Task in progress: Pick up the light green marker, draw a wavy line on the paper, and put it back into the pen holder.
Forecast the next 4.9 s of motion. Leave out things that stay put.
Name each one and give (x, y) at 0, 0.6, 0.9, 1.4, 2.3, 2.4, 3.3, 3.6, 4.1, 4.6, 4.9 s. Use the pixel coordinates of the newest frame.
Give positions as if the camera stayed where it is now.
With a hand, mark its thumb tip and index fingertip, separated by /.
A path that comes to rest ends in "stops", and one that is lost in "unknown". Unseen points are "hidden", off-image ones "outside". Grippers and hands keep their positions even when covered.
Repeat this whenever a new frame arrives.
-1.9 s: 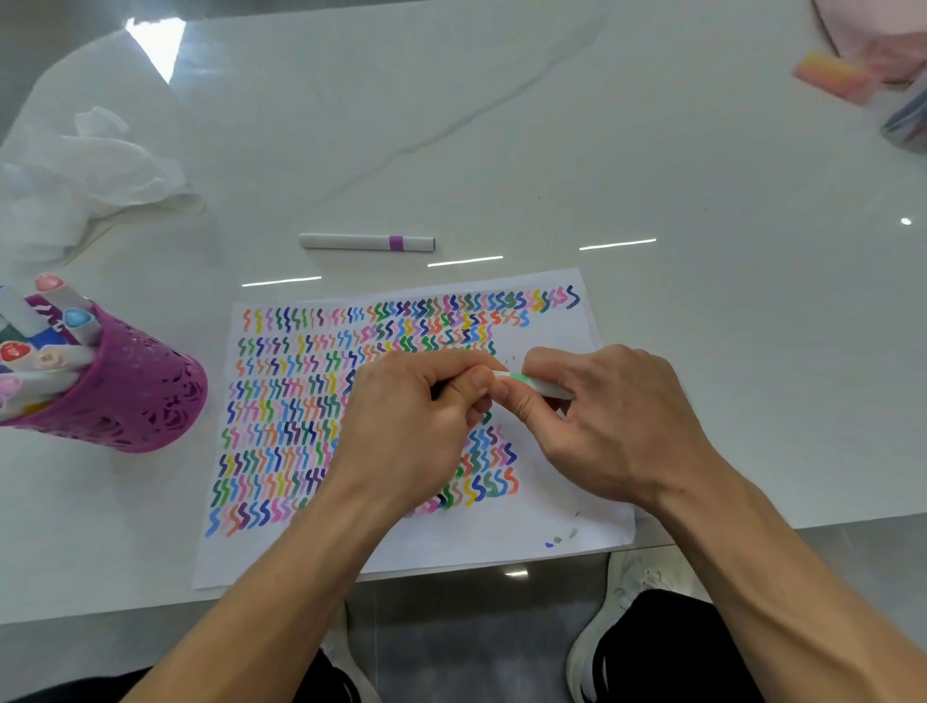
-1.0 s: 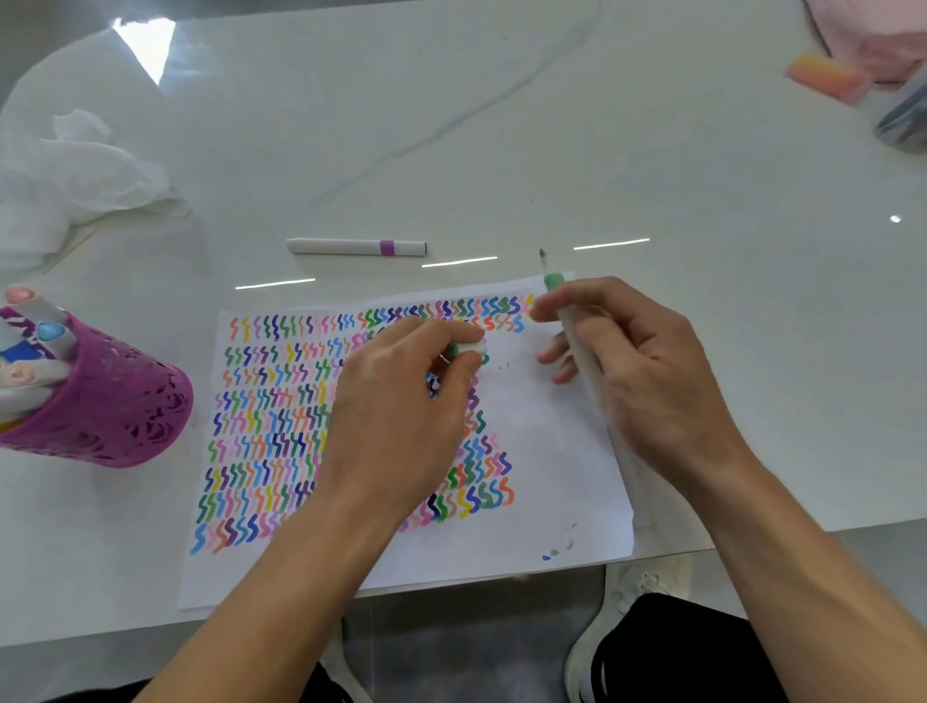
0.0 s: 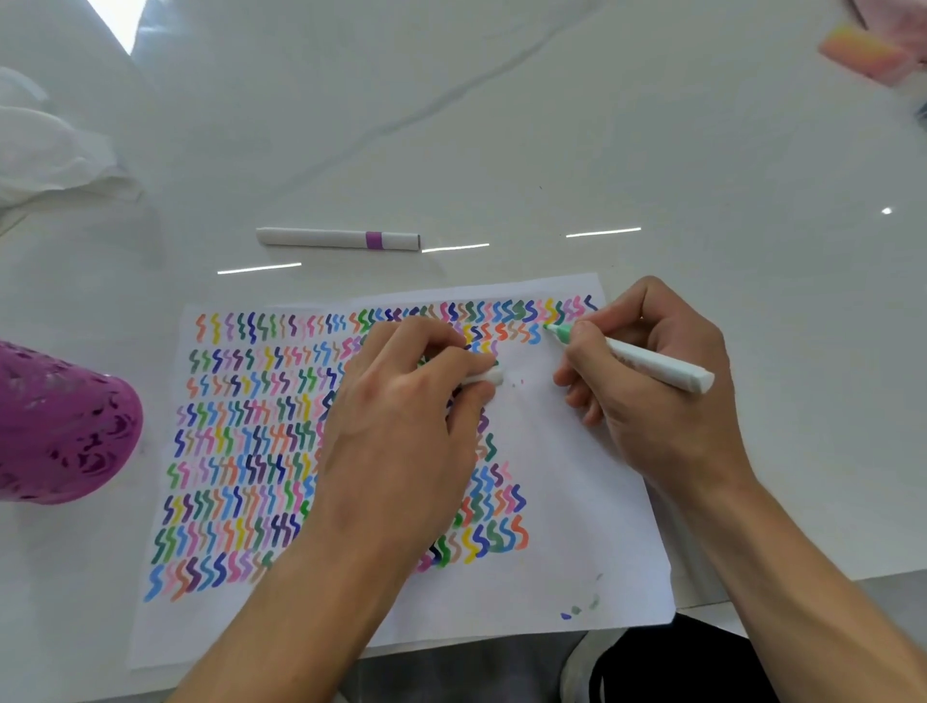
white marker with light green band: (632, 355) (626, 362) (631, 365) (656, 349) (612, 328) (603, 336) (556, 355) (533, 351) (270, 312) outside outside
white marker cap with green end: (485, 377) (485, 377) (486, 377) (480, 383) (440, 353) (442, 360) (448, 383) (418, 368) (209, 267) outside outside
left hand: (480, 381)/(481, 365) (478, 379)/(478, 365) (478, 379)/(478, 366) (474, 385)/(469, 374) (441, 351)/(464, 334) (441, 359)/(463, 337) (444, 385)/(467, 361) (439, 365)/(455, 349) (245, 271)/(214, 244) outside outside
right hand: (571, 328)/(591, 339) (566, 335)/(584, 349) (567, 334)/(592, 351) (598, 313)/(609, 314) (562, 323)/(540, 324) (545, 331)/(528, 333) (507, 359)/(491, 361) (507, 353)/(473, 355) (495, 358)/(491, 363) (513, 355)/(501, 364) (511, 354)/(500, 362)

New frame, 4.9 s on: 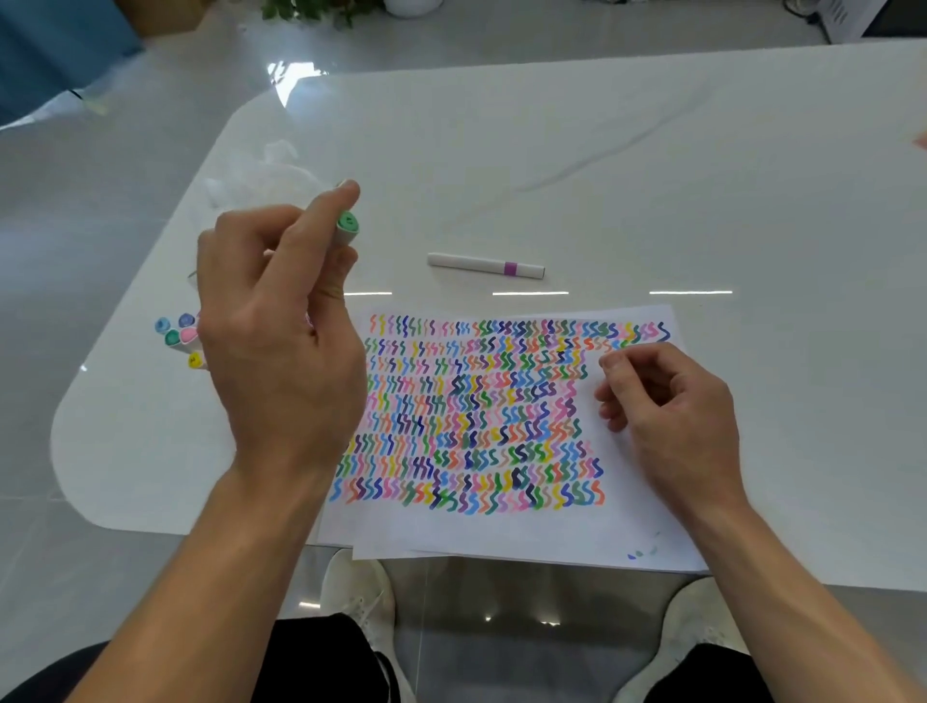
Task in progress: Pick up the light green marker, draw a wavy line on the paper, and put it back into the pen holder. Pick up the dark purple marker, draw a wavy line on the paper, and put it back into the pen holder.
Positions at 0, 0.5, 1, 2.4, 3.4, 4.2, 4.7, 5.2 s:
white marker with light green band: (336, 254) (310, 285) hidden (289, 308) stops
white marker with dark purple band: (485, 265) (485, 265) (485, 265) (478, 284) (591, 326) (640, 402) (672, 399) (658, 356)
white marker cap with green end: (346, 226) (309, 284) hidden (289, 300) stops
white marker cap with purple end: (530, 271) (530, 271) (530, 271) (519, 302) hidden (587, 387) (585, 371) (574, 374)
left hand: (325, 244)/(332, 186) (296, 296)/(306, 258) (337, 303)/(317, 252) (509, 296)/(511, 286) (581, 307)/(621, 261) (589, 376)/(597, 378) (599, 368)/(609, 362) (578, 372)/(582, 357)
right hand: (614, 358)/(603, 365) (608, 358)/(599, 365) (604, 357)/(597, 364) (627, 349)/(613, 358) (569, 360)/(617, 296) (596, 391)/(630, 418) (610, 376)/(667, 419) (680, 354)/(647, 318)

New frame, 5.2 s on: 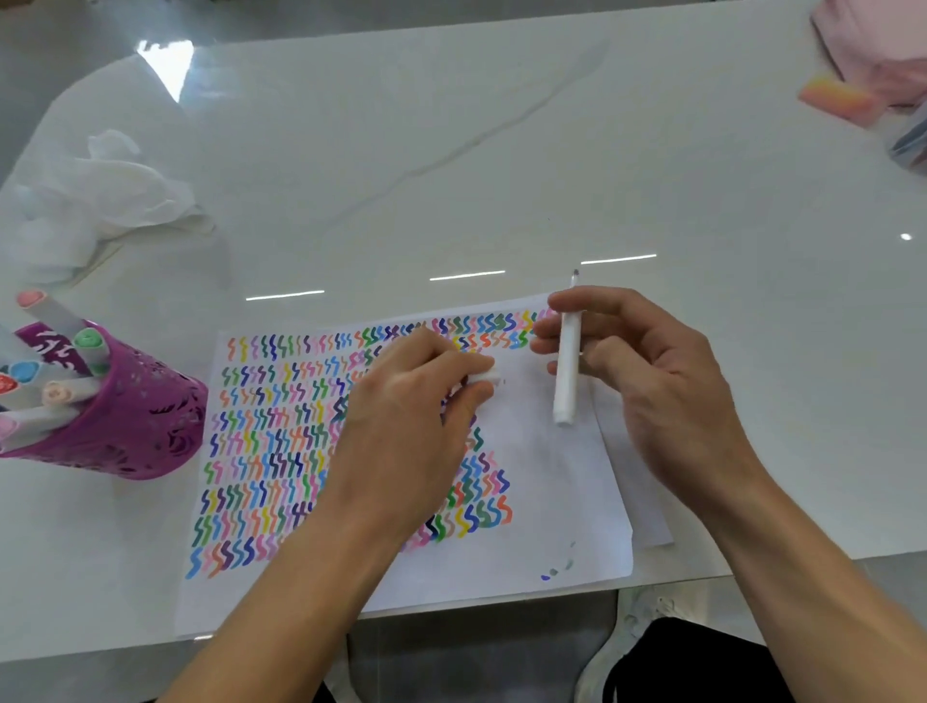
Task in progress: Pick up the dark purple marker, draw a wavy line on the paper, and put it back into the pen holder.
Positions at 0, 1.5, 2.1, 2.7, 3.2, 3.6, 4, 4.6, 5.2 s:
white marker with dark purple band: (568, 352) (605, 357) (604, 357) (619, 308) (578, 326) (557, 332) (553, 334) (500, 322) (126, 291)
white marker cap with purple end: (484, 380) (484, 384) (484, 384) (471, 351) (475, 367) (472, 377) (474, 386) (426, 342) (121, 270)
left hand: (485, 379)/(489, 361) (483, 387)/(480, 377) (478, 389)/(476, 376) (471, 354)/(483, 344) (480, 373)/(502, 345) (467, 372)/(500, 375) (469, 380)/(499, 402) (443, 336)/(450, 323) (125, 279)/(122, 214)
right hand: (591, 345)/(550, 311) (549, 343)/(570, 352) (550, 335)/(566, 331) (564, 313)/(545, 308) (527, 340)/(514, 341) (512, 346)/(493, 350) (510, 355)/(490, 360) (531, 327)/(515, 328) (522, 352)/(509, 345)

